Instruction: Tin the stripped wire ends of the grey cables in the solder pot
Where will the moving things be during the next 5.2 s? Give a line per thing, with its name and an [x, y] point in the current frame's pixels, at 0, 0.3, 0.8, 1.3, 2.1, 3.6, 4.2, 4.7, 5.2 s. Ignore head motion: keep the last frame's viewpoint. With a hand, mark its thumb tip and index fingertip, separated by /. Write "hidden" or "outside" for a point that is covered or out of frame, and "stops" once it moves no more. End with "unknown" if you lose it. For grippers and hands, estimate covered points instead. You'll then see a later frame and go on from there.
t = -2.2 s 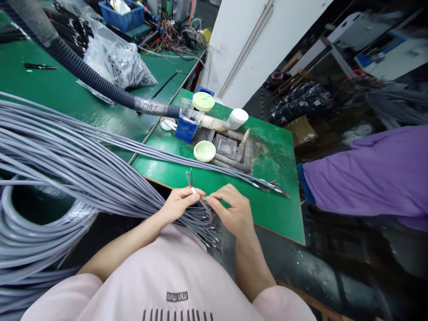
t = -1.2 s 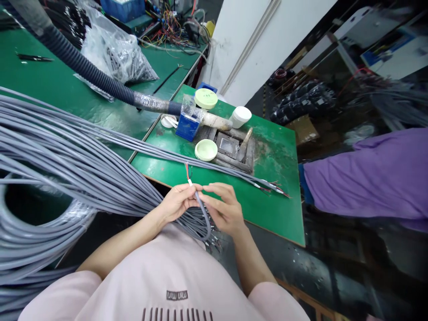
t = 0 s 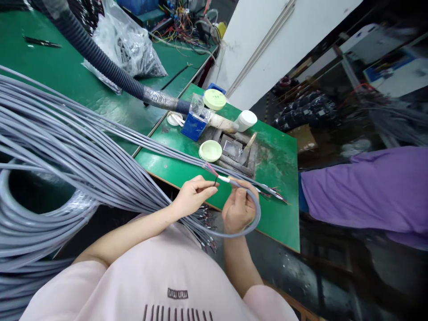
grey cable with stripped ends: [255, 223] [251, 201] [229, 186] [233, 181] [221, 165] [208, 236] [209, 235] stops
left hand: [216, 188]/[217, 185] [195, 179]/[195, 170] [190, 176]/[190, 173] [188, 174]/[189, 171] [187, 171]/[188, 168] [199, 189]/[195, 193] [199, 194]/[194, 195] [200, 192]/[195, 194] [199, 190]/[194, 192]
right hand: [242, 186]/[237, 181] [250, 152]/[243, 151] [227, 140]/[223, 141] [252, 133]/[247, 135] [253, 136]/[249, 139] [197, 208]/[196, 219] [199, 195]/[199, 198] [200, 193]/[200, 197] [199, 192]/[200, 195]

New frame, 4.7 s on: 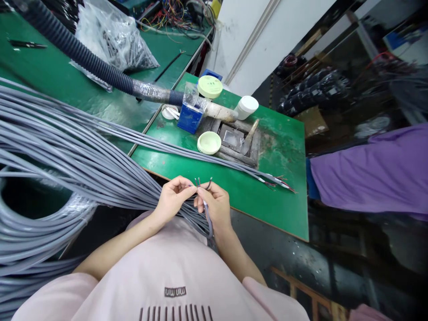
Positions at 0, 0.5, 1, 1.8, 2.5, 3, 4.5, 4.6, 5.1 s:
grey cable with stripped ends: [210, 227] [209, 228] [213, 228] [242, 199] [233, 186] [233, 186] [242, 220] [242, 221] [243, 225]
left hand: [197, 187]/[192, 189] [196, 186]/[192, 187] [198, 185]/[193, 189] [198, 173]/[198, 174] stops
right hand: [197, 188]/[198, 192] [197, 187]/[199, 190] [199, 185]/[201, 190] [248, 148]/[252, 151] [239, 139]/[242, 141] [239, 140]/[242, 142] [236, 179]/[231, 169] [236, 181]/[232, 169] [237, 188]/[233, 172]

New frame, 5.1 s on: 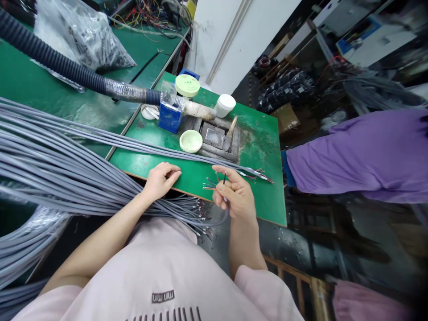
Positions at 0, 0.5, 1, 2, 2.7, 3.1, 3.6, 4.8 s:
grey cable with stripped ends: [223, 219] [228, 228] hidden hidden hidden hidden hidden hidden
grey cable with stripped ends: hidden hidden [194, 158] [206, 176] [189, 233] [183, 234] [183, 240] [182, 234]
right hand: [216, 184]/[212, 168] [231, 195]/[227, 179] [244, 222]/[243, 214] [227, 197]/[223, 181] [192, 209]/[184, 212] [187, 210]/[183, 219] [200, 200]/[192, 208] [190, 196]/[187, 204]

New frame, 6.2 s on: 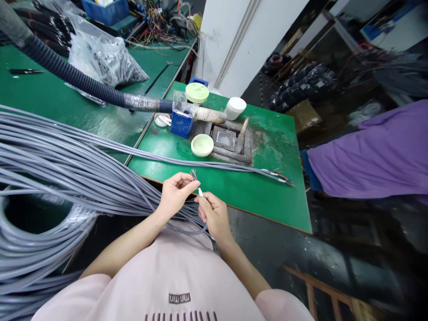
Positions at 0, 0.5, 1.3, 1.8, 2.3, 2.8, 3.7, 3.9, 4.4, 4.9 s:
grey cable with stripped ends: [197, 233] [201, 233] [217, 206] [212, 189] [220, 183] [216, 175] [214, 187] [213, 186] [220, 180] [217, 177]
left hand: [201, 183]/[195, 183] [206, 195]/[204, 196] [200, 183]/[199, 182] [190, 176]/[189, 177] [190, 174]/[187, 176] [190, 171]/[188, 173] stops
right hand: [199, 196]/[195, 203] [207, 190]/[200, 191] [218, 157]/[217, 166] [203, 140]/[205, 147] [225, 131]/[225, 137] [230, 134]/[230, 137] [206, 139]/[208, 147] [202, 141]/[204, 147] [232, 131]/[231, 137] [231, 136]/[231, 140]

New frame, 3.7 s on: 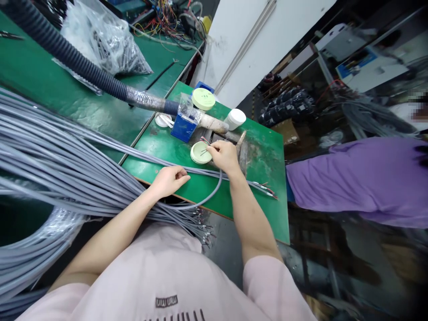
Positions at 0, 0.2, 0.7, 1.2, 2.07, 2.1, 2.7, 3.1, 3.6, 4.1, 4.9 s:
grey cable with stripped ends: [211, 196] [209, 195] [215, 188] [212, 184] [213, 223] [212, 224] [207, 242] [202, 244] [200, 252] [198, 252] [194, 258]
left hand: [190, 177]/[187, 179] [189, 177]/[186, 179] [189, 177]/[186, 179] [190, 177]/[187, 179] [202, 187]/[199, 176] [204, 188]/[200, 177] [207, 204]/[209, 199] [208, 205]/[206, 216] [212, 217]/[210, 221] [211, 217]/[208, 222] [202, 222]/[203, 223]
right hand: [208, 147]/[209, 155] [204, 148]/[204, 154] [233, 142]/[231, 147] [230, 145]/[229, 149] [218, 174]/[215, 182] [215, 175]/[213, 184] [213, 201]/[213, 185] [208, 204]/[204, 194] [206, 189]/[204, 205] [210, 196]/[203, 195] [204, 198]/[200, 198]

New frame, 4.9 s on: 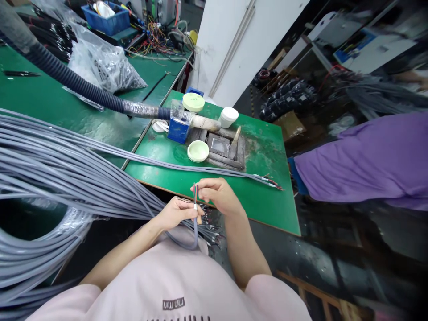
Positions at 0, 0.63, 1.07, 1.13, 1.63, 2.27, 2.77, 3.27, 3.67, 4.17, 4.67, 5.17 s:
grey cable with stripped ends: [193, 246] [195, 234] [198, 227] [198, 227] [208, 228] [214, 191] [208, 188] [212, 162] [203, 152] [202, 155] [219, 232] [203, 236]
left hand: [199, 213]/[203, 216] [195, 201]/[196, 203] [199, 202]/[197, 205] [197, 199]/[197, 201] [191, 194]/[197, 183] [197, 199]/[200, 195] [196, 198]/[199, 195] [196, 198]/[200, 194] [198, 197]/[201, 194] [198, 198]/[202, 194] [199, 199]/[205, 192] [207, 205]/[206, 204]
right hand: [198, 190]/[195, 191] [198, 188]/[197, 190] [198, 183]/[196, 192] [201, 185]/[198, 192] [209, 190]/[206, 180] [215, 144]/[211, 143] [206, 141]/[203, 144] [237, 124]/[235, 128] [238, 125]/[236, 130] [236, 128]/[233, 132] [220, 208]/[218, 199] [206, 216]/[203, 211]

